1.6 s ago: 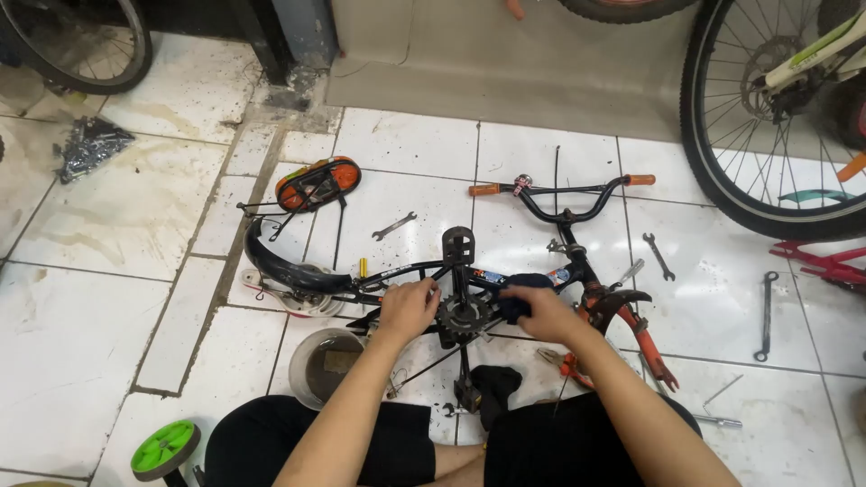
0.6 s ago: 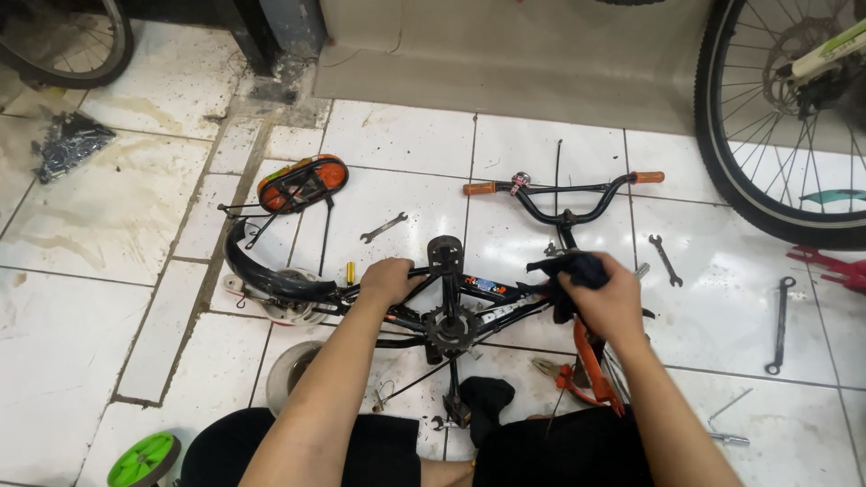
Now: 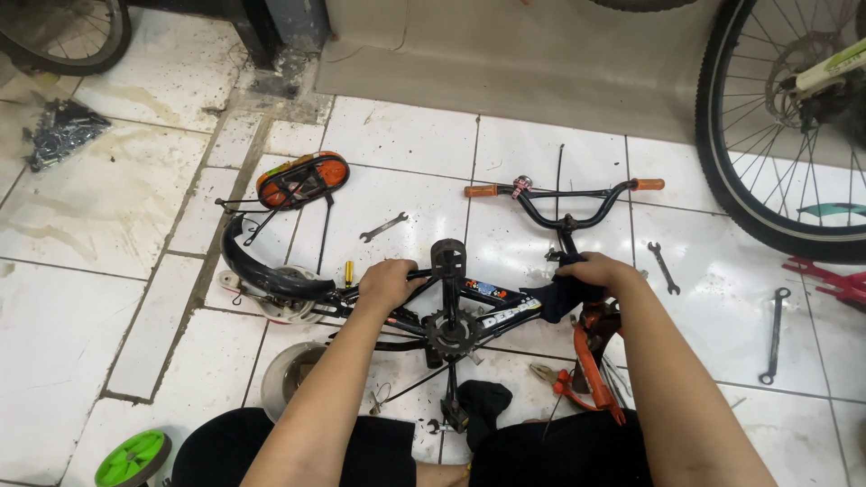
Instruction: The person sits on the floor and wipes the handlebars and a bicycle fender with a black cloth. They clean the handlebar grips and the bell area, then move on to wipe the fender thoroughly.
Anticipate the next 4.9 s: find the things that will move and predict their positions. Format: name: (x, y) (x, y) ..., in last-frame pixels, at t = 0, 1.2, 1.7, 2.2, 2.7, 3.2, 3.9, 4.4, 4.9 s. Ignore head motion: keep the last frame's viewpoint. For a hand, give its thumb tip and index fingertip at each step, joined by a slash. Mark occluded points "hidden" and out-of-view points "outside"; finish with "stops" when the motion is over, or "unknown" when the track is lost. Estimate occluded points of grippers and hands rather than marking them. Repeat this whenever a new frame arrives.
black child's bicycle frame with handlebars: (490, 298) (511, 262) (499, 277) (490, 290) (485, 303) (476, 314) (476, 323) (463, 336) (481, 339)
dark navy-black wiping cloth: (562, 294) (611, 251) (608, 285) (604, 302) (598, 319) (591, 337) (585, 347) (508, 377) (432, 321)
left hand: (420, 280)/(412, 276) (421, 243)/(418, 233) (408, 259)/(409, 248) (406, 274)/(407, 263) (402, 283)/(401, 271) (400, 285)/(379, 238) (441, 243)/(435, 259) (426, 251)/(421, 281) (425, 255)/(424, 283)
right hand: (559, 269)/(573, 263) (612, 235)/(633, 227) (606, 277)/(629, 273) (595, 293)/(616, 288) (590, 306)/(610, 306) (584, 322)/(605, 323) (578, 348)/(597, 341) (499, 367)/(515, 351) (433, 338)/(416, 330)

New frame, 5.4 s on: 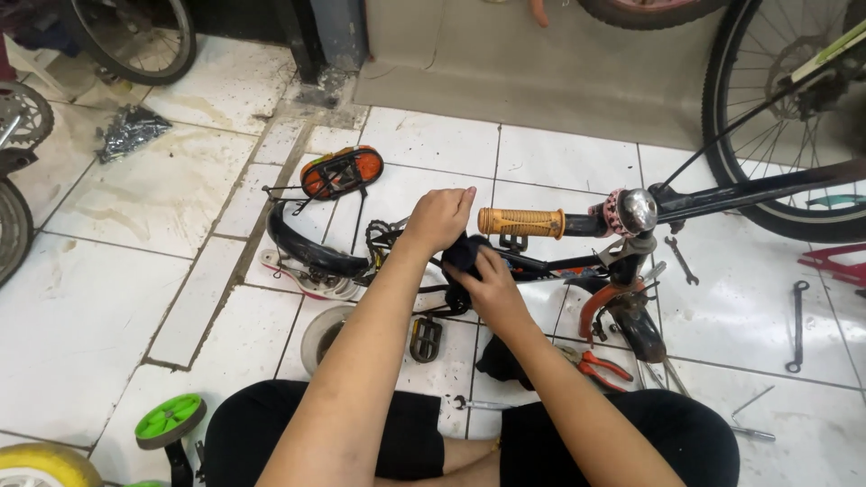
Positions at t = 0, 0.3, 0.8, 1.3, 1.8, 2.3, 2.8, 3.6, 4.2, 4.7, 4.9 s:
black child's bicycle frame with handlebars: (520, 268) (507, 260) (511, 263) (511, 263) (511, 258) (516, 260) (516, 258) (509, 255) (507, 255) (506, 259) (498, 258)
dark navy-black wiping cloth: (461, 261) (551, 268) (572, 272) (549, 279) (573, 276) (543, 287) (561, 281) (607, 269) (664, 285) (615, 284) (613, 280)
left hand: (470, 187)/(464, 219) (471, 186)/(463, 218) (467, 188)/(460, 214) (458, 198)/(464, 198) (461, 199)/(465, 195) (458, 198)/(466, 193) (461, 197)/(464, 199) (453, 196)/(458, 194) (458, 196)/(460, 199) (444, 194)/(450, 198) (437, 193)/(441, 196)
right hand: (462, 273)/(444, 268) (546, 285)/(549, 250) (578, 279)/(592, 253) (542, 303)/(546, 270) (580, 285)/(596, 258) (542, 300)/(551, 266) (570, 286)/(589, 263) (627, 279)/(652, 242) (701, 293)/(740, 282) (614, 272)/(633, 253) (610, 276)/(626, 254)

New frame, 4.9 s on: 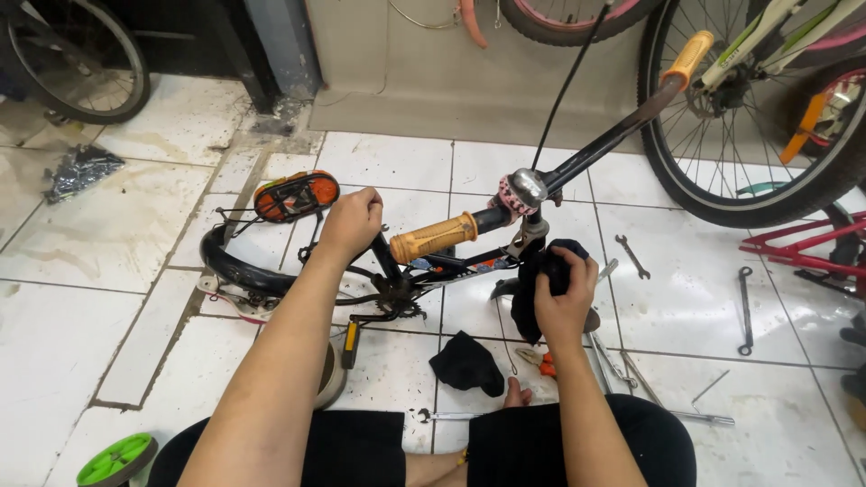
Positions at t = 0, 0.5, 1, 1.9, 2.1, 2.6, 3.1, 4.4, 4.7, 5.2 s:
black child's bicycle frame with handlebars: (438, 266) (433, 270) (440, 273) (434, 269) (417, 268) (443, 277) (416, 272) (413, 264) (406, 265) (386, 255)
dark navy-black wiping cloth: (544, 279) (534, 278) (538, 285) (506, 298) (463, 288) (396, 261) (441, 296) (524, 311) (397, 251) (448, 255)
left hand: (373, 207)/(378, 210) (369, 210)/(374, 211) (369, 213)/(374, 214) (367, 209)/(372, 211) (367, 212)/(372, 214) (367, 213)/(372, 215) (366, 214)/(371, 216) (362, 213)/(365, 214) (365, 215)/(369, 218) (398, 180)/(422, 207)
right hand: (542, 275)/(553, 252) (533, 275)/(543, 250) (540, 268)/(549, 245) (494, 303)/(498, 288) (464, 292)/(468, 262) (399, 294)/(379, 263) (442, 316)/(428, 288) (528, 318)/(535, 286) (384, 296)/(381, 252) (445, 244)/(436, 220)

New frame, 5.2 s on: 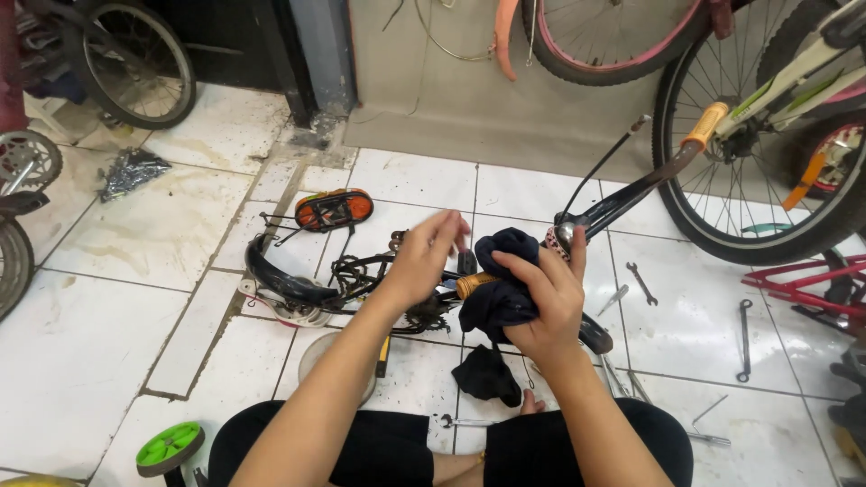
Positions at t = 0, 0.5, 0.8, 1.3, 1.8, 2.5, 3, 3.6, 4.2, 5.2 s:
black child's bicycle frame with handlebars: (449, 281) (473, 287) (483, 286) (487, 286) (482, 282) stops
dark navy-black wiping cloth: (501, 284) (549, 302) (532, 294) (545, 303) (534, 288) (511, 302) (519, 293) (519, 306) (521, 299) (532, 297)
left hand: (454, 216)/(469, 237) (508, 265)/(503, 272) (505, 259)/(506, 270) (505, 256)/(507, 270) (506, 262)/(505, 267) (502, 254)/(503, 264) (507, 258)/(503, 264) (506, 263)/(500, 264) (509, 265)/(502, 275) (503, 261)/(507, 273)
right hand: (498, 274)/(492, 255) (540, 321)/(544, 281) (538, 299)/(526, 266) (560, 311)/(541, 284) (543, 303)/(522, 256) (514, 325)/(514, 265) (515, 325)/(515, 264) (522, 354)/(516, 285) (525, 325)/(527, 265) (524, 329)/(529, 289)

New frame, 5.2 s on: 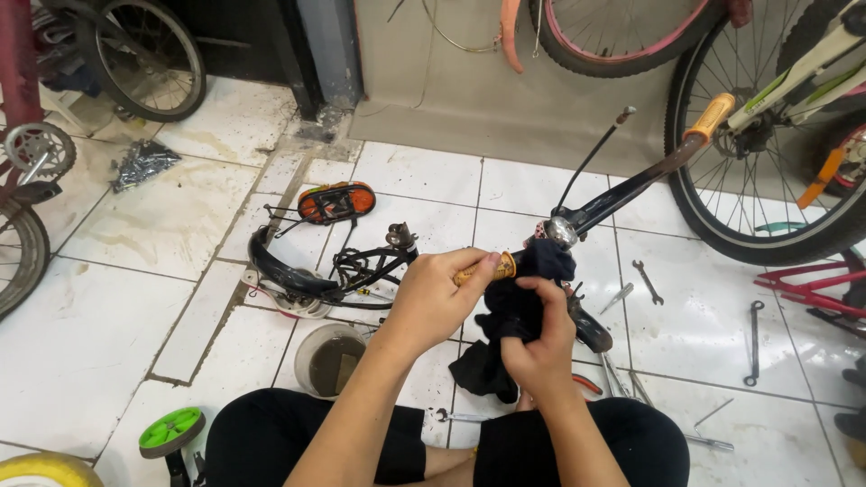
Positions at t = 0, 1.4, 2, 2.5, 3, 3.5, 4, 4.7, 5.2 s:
dark navy-black wiping cloth: (522, 295) (497, 306) (503, 315) (501, 315) (513, 341) (509, 311) (509, 315) (511, 315) (503, 298)
left hand: (490, 257)/(496, 269) (483, 252)/(483, 280) (481, 251)/(479, 286) (483, 261)/(483, 286) (478, 260)/(482, 284) (479, 260)/(474, 310) (482, 259)/(477, 307) (486, 268)/(483, 295) (475, 259)/(475, 285)
right hand: (513, 326)/(519, 286) (491, 349)/(495, 305) (494, 354)/(507, 325) (495, 350)/(507, 328) (521, 363)/(539, 359) (505, 337)/(520, 330) (507, 342)/(519, 336) (518, 341)/(526, 325) (502, 355)/(510, 330)

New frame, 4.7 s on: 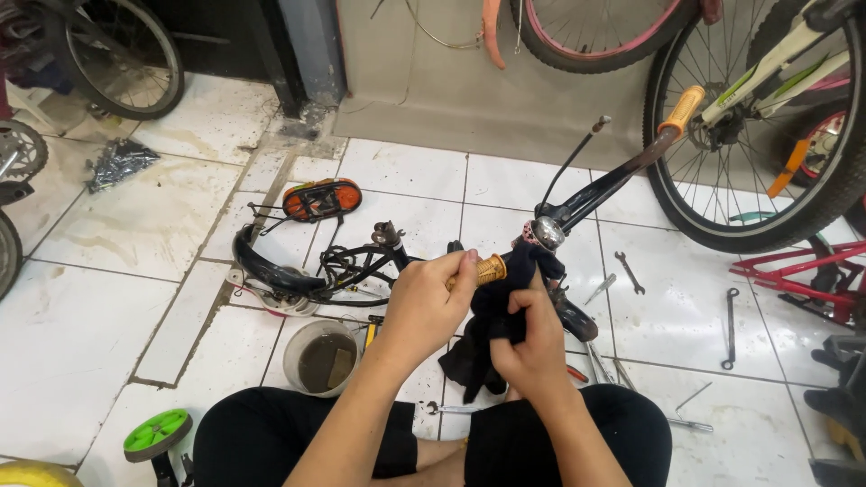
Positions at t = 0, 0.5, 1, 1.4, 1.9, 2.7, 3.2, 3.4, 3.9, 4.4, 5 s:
black child's bicycle frame with handlebars: (453, 277) (453, 272) (447, 272) (448, 276) (444, 276) (448, 263) (447, 267) (441, 273) (435, 266) (435, 268) (424, 275)
dark navy-black wiping cloth: (498, 306) (490, 289) (500, 290) (483, 304) (473, 315) hidden hidden hidden (418, 274) (450, 273) (400, 280)
left hand: (472, 259)/(470, 286) (462, 250)/(462, 277) (467, 245)/(463, 290) (465, 249)/(492, 264) (461, 248)/(489, 257) (495, 244)/(476, 235) (494, 247)/(483, 243) (411, 163)/(418, 165) (412, 216)/(406, 228) (395, 224)/(404, 220) (388, 227)/(399, 226)
right hand: (505, 331)/(513, 315) (490, 345)/(497, 320) (495, 328)/(496, 312) (473, 332)/(484, 323) (472, 338)/(474, 325) (455, 313)/(449, 265) (460, 286)/(459, 268) (462, 283)/(463, 262) (446, 284)/(444, 254) (464, 281)/(461, 255) (412, 274)/(410, 247)

